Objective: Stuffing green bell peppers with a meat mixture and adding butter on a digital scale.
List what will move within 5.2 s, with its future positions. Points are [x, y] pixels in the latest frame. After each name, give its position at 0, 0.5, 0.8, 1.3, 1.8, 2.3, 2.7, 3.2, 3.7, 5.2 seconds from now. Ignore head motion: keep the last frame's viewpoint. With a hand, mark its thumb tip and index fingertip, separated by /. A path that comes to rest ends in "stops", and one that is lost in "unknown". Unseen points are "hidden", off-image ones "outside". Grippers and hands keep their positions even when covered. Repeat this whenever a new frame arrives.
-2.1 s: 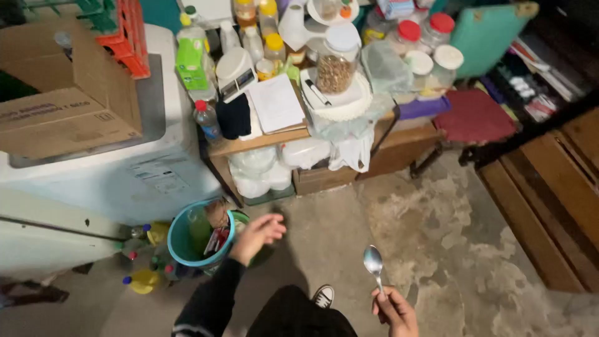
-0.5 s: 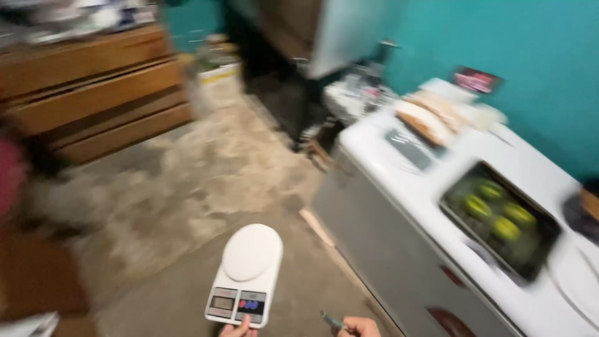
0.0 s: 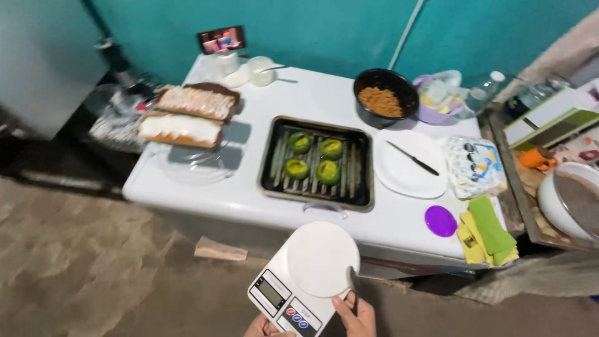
metal spoon: [354, 288] [378, 289] [354, 280] [353, 238] [358, 212] [361, 217] [313, 248] [330, 265] [368, 283] [456, 319]
white digital kitchen scale: [307, 279] [264, 262] [254, 211] [263, 169] [272, 151] [268, 161] [257, 231] [298, 245] [335, 253] [364, 275]
black baking tray: [316, 163] [316, 163] [311, 191] [321, 164] [312, 153] stops
white plate: [410, 163] [410, 163] [410, 163] [410, 163] [410, 163] [410, 163] [410, 163] [410, 163] [410, 163] [436, 219]
black-handled knife: [413, 158] [413, 158] [413, 158] [413, 158] [413, 158] [413, 158] [413, 158] [413, 158] [413, 158] [441, 202]
hollowed green pepper: [328, 172] [328, 172] [328, 172] [325, 160] [316, 159] [318, 171] stops
left hand: [285, 330]/[284, 305] [236, 288]/[240, 268] [229, 246]/[229, 230] [236, 200]/[235, 188] [244, 179]/[244, 168] [240, 195]/[240, 182] [228, 258]/[229, 245] [271, 269]/[272, 254] [308, 287]/[307, 257] [363, 287]/[353, 277]
right hand: [333, 301]/[332, 287] [362, 289]/[366, 288] [354, 285]/[356, 283] [347, 241]/[346, 245] [349, 217]/[348, 219] [348, 220]/[349, 220] [306, 251]/[305, 249] [322, 267]/[325, 267] [360, 278]/[362, 279] [424, 309]/[423, 313]

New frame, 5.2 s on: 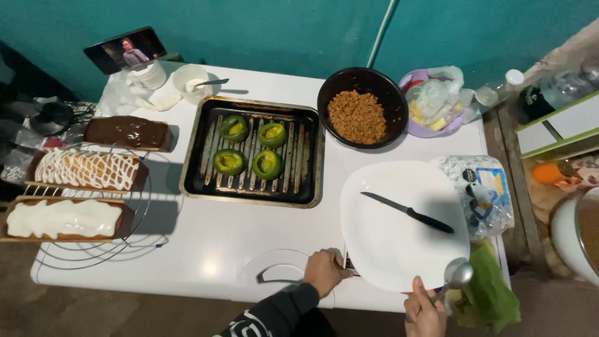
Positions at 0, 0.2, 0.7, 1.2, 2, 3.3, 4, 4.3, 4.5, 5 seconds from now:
metal spoon: [449, 281] [417, 273] [310, 252] [277, 242] [368, 278] [385, 223] [351, 189] [294, 160] [283, 142] [285, 139]
white digital kitchen scale: [349, 263] [358, 254] [380, 232] [380, 232] [380, 232] [355, 216] [351, 209] stops
white plate: [405, 225] [365, 225] [248, 262] [230, 257] [219, 245] stops
black-handled knife: [407, 212] [366, 210] [242, 248] [222, 248] [215, 239] stops
left hand: [351, 275]/[339, 268] [345, 267]/[338, 256] [177, 285]/[188, 271] [178, 290]/[177, 279] [197, 260]/[185, 252] [326, 243]/[326, 220] [279, 194]/[274, 178] [255, 171]/[249, 157] [260, 172]/[249, 152] [273, 173]/[251, 149]
right hand: [417, 278]/[417, 284] [389, 277]/[396, 293] [303, 268]/[314, 278] [274, 255]/[289, 263] [381, 286]/[390, 261] [387, 231]/[386, 225] [347, 200]/[345, 196] [290, 164]/[290, 161] [279, 152]/[284, 149] [276, 153]/[283, 150]

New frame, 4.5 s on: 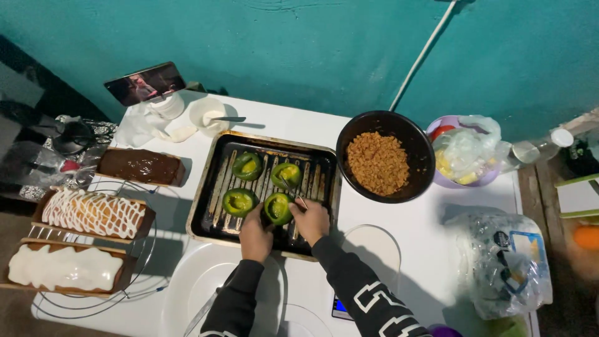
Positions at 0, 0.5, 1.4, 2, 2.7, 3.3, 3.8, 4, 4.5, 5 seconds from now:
metal spoon: [297, 194] [299, 191] [407, 248] [436, 265] [427, 301] [411, 291] [405, 288] [431, 266] [407, 145] [368, 158]
hollowed green pepper: [278, 208] [279, 209] [372, 258] stops
left hand: [270, 226]/[260, 203] [284, 230]/[262, 202] [373, 281]/[364, 244] [352, 288]/[336, 250] [298, 268]/[292, 253] [305, 258]/[304, 248] [306, 254]/[309, 247] [321, 227]/[321, 219] [358, 190]/[337, 170] [366, 199]/[346, 181]
right hand: [292, 205]/[297, 201] [288, 207]/[297, 202] [388, 262]/[389, 258] [421, 276]/[418, 270] [430, 323]/[421, 314] [387, 315]/[408, 323] [384, 315]/[411, 320] [406, 293]/[419, 293] [413, 155]/[414, 152] [379, 161]/[375, 161]

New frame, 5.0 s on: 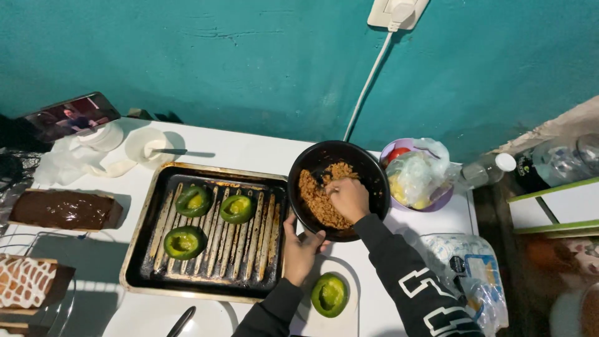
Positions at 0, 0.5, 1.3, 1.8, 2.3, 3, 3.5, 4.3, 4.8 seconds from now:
metal spoon: [323, 187] [324, 218] [337, 230] [350, 232] [359, 247] [348, 305] [339, 296] [367, 291] [347, 305]
black bowl of meat mixture: [338, 190] [338, 207] stops
left hand: [321, 234]/[300, 214] [311, 249]/[319, 255] [300, 248]/[308, 245] [296, 256]/[302, 248] [281, 272]/[285, 263] [277, 292]/[278, 278] [276, 297]/[277, 282] [277, 300]/[278, 287] [275, 303]/[275, 290]
right hand: [334, 191]/[330, 191] [334, 228]/[329, 225] [347, 236]/[346, 233] [357, 239]/[355, 234] [372, 259]/[369, 253] [364, 304]/[361, 302] [354, 286]/[354, 288] [377, 305]/[379, 301] [367, 322]/[364, 318]

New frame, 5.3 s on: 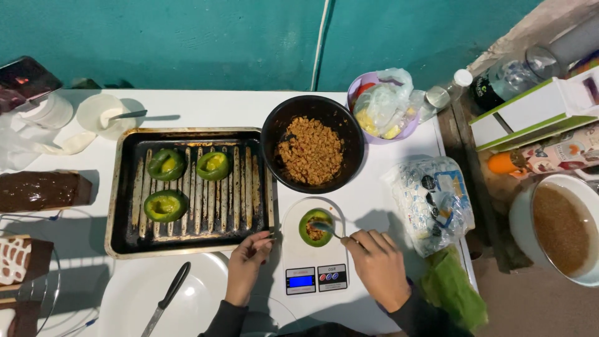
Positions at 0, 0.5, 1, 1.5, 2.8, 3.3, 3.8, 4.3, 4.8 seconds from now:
metal spoon: [332, 232] [329, 231] [328, 234] [329, 233] [336, 160] [348, 169] stops
plastic-wrapped block of butter: [431, 202] [431, 202] [431, 202] [431, 202] [431, 202] [431, 202] [429, 202] [424, 205] [398, 198]
left hand: [269, 244]/[268, 234] [271, 247]/[271, 237] [271, 248]/[271, 237] [273, 246]/[272, 237] [268, 247]/[266, 238] [284, 247]/[283, 237] [401, 236]/[397, 228] [402, 220]/[403, 217] [379, 218]/[364, 208]
right hand: [354, 248]/[345, 240] [350, 253]/[342, 244] [348, 251]/[342, 244] [350, 251]/[343, 244] [350, 163]/[348, 161] [407, 212]/[414, 202] [480, 205]/[475, 205] [474, 187]/[454, 195] [425, 172]/[431, 161]

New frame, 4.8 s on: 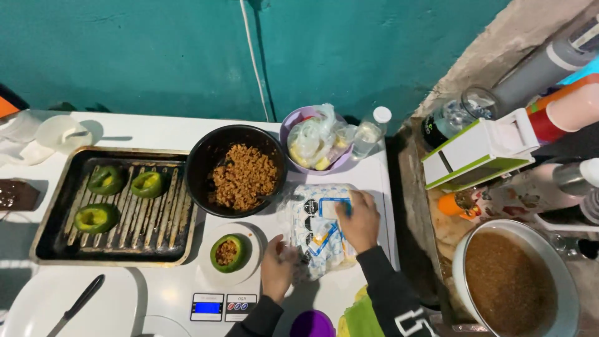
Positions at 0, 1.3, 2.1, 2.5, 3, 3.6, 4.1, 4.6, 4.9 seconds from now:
black-handled knife: [73, 310] [73, 310] [73, 310] [73, 310] [73, 310] [73, 310] [55, 329] [228, 310] [290, 314]
left hand: [293, 249]/[284, 237] [311, 267]/[287, 241] [291, 285]/[273, 264] [294, 283]/[282, 278] [280, 292]/[270, 281] outside/[122, 318] [89, 307]/[89, 293] outside outside
right hand: [336, 205]/[347, 194] [363, 254]/[359, 232] [310, 267]/[312, 264] [305, 324]/[302, 319] [297, 335]/[296, 329] [255, 330]/[253, 320] outside/[223, 336] outside/[239, 329] outside

